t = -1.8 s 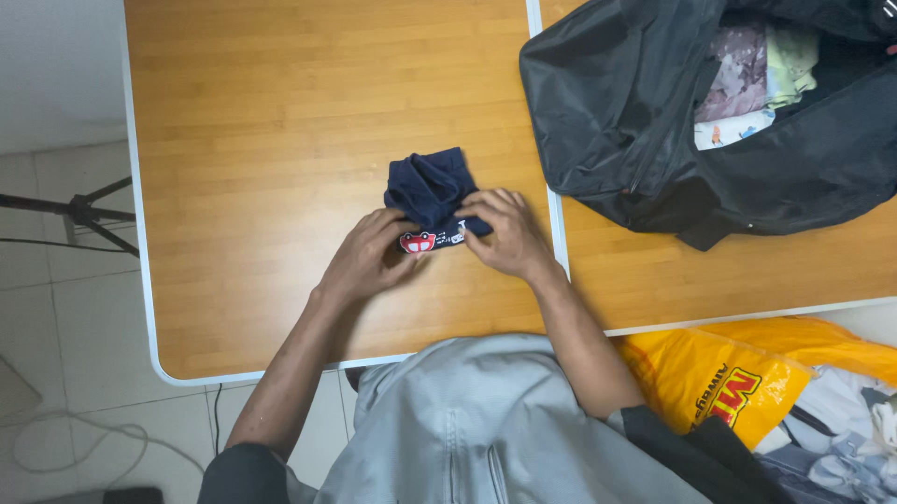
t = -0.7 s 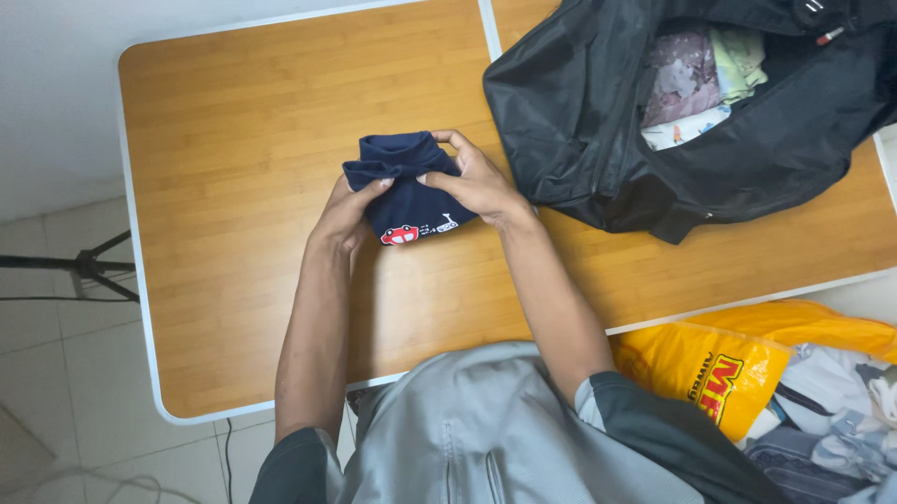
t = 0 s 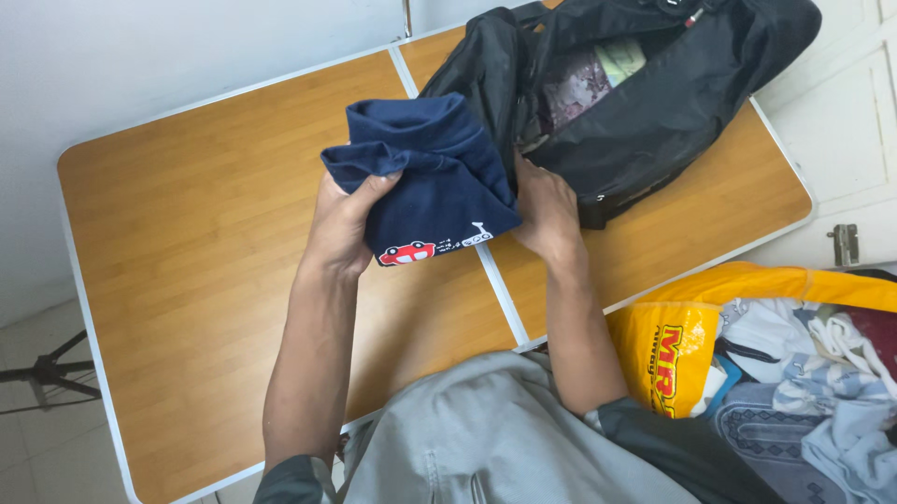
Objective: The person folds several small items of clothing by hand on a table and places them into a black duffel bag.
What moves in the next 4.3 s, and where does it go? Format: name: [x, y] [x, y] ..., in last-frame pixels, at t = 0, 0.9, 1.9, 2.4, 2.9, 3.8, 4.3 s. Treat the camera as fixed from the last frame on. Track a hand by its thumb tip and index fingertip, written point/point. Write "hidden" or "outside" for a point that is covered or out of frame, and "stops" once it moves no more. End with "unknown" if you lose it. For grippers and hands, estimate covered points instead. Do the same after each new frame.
navy garment with red car print: [425, 182] [422, 166] [458, 160] [461, 144] [455, 138] hidden hidden
black duffel bag: [617, 105] [517, 145] [489, 163] [481, 161] [478, 161] [503, 146] [505, 141]
left hand: [396, 171]/[395, 144] [419, 135]/[397, 130] [411, 181]/[392, 108] [432, 217]/[415, 98] [436, 224]/[416, 96] [447, 210]/[429, 75] [448, 208]/[433, 76]
right hand: [501, 198]/[513, 163] [351, 316]/[359, 260] [480, 182]/[490, 173] [472, 138]/[483, 138] [441, 123]/[462, 126] [399, 134]/[416, 120] [413, 145]/[413, 116]

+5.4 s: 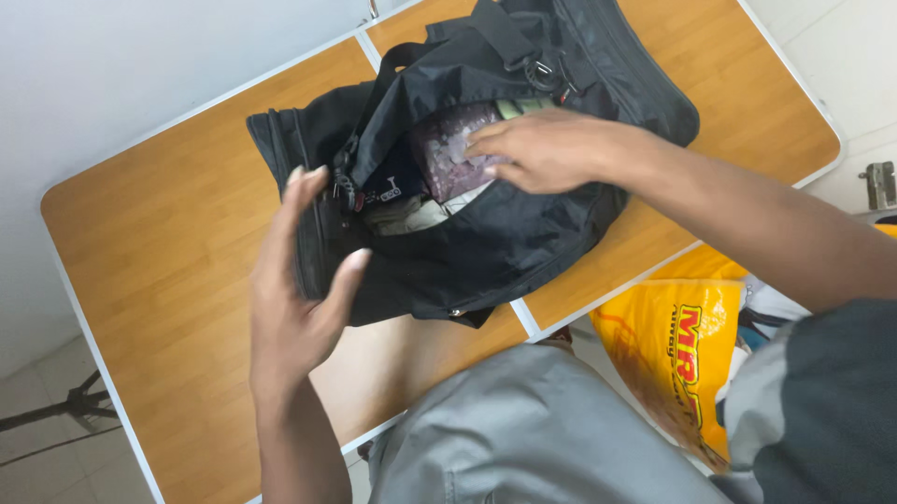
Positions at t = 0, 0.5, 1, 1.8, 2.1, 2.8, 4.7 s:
navy garment with red car print: [390, 179] [393, 210] hidden hidden hidden [638, 100] hidden
black duffel bag: [469, 175] [478, 179] [590, 114] [669, 76] [679, 149] stops
lavender garment with white animal print: [793, 310] [793, 310] [793, 310] [793, 310] [793, 310] [793, 310] [447, 273]
left hand: [356, 257]/[292, 185] [330, 302]/[338, 258] [457, 233]/[472, 223] [531, 191]/[537, 179] [507, 232]/[493, 206] [822, 457]/[832, 444] [403, 365]/[487, 292]
right hand: [500, 175]/[474, 154] [660, 58]/[680, 85] outside outside [812, 53]/[811, 8] [881, 417]/outside unknown

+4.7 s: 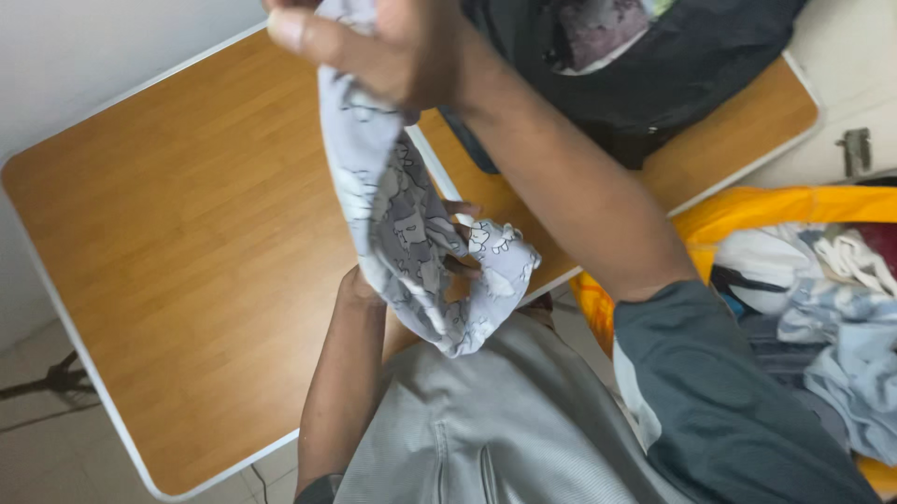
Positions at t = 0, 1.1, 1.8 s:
lavender garment with white animal print: [406, 224] [335, 226] [215, 166]
left hand: [380, 265]/[456, 205] [269, 251]/[278, 217] [111, 207]/[63, 151]

